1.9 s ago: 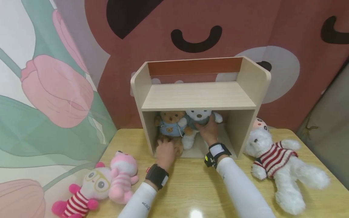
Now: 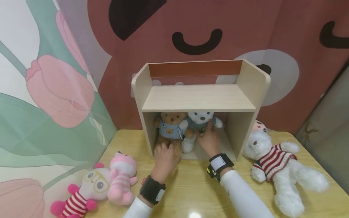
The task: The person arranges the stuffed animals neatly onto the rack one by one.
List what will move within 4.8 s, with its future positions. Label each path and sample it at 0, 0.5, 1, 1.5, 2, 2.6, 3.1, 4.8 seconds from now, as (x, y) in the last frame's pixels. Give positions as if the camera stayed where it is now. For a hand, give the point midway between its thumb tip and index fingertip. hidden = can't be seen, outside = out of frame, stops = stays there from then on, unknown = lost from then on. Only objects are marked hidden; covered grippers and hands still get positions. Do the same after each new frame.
white teddy bear in red-striped sweater: (274, 161) (274, 161) (272, 162) (281, 164) (290, 166) (258, 168) (219, 145) (222, 137)
left hand: (178, 153) (176, 156) (154, 120) (153, 114) (155, 115) (182, 130) (205, 142) (201, 139)
right hand: (205, 125) (216, 140) (275, 154) (291, 164) (297, 166) (256, 167) (220, 144) (227, 136)

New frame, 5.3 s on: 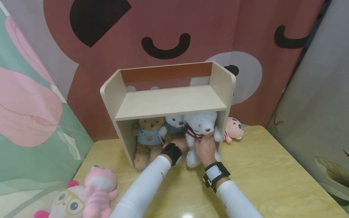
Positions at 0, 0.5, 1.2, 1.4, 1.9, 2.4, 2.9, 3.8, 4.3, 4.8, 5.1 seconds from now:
white teddy bear in red-striped sweater: (201, 136) (201, 134) (200, 131) (201, 132) (201, 132) (201, 133) (200, 129) stops
right hand: (205, 134) (206, 131) (201, 129) (201, 131) (202, 131) (202, 134) (204, 127) (203, 124) (202, 126) (183, 147) (167, 150)

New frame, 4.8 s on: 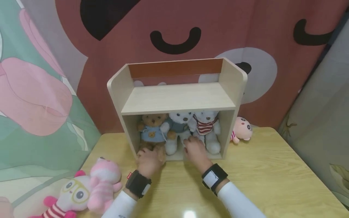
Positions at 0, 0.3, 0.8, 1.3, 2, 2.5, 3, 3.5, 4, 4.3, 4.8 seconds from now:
right hand: (189, 145) (172, 148) (168, 145) (170, 145) (175, 146) (173, 147) (183, 145) (185, 148) (187, 150) (197, 149) (192, 146)

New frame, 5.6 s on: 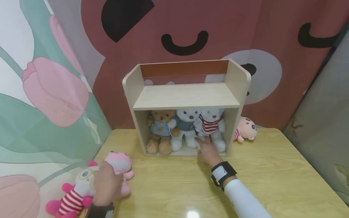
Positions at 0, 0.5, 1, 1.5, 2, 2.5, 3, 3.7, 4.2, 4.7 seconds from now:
pink frog plush: (119, 172) (128, 173) (133, 174) (126, 166) (126, 170) (123, 167) (130, 175) (130, 170) (137, 115) hidden
left hand: (118, 171) (126, 173) (136, 172) (123, 166) (123, 168) (122, 168) (133, 180) (129, 171) (140, 118) unknown
right hand: (200, 145) (201, 146) (202, 146) (202, 146) (201, 146) (212, 142) (242, 113) (235, 109) (235, 109) unknown

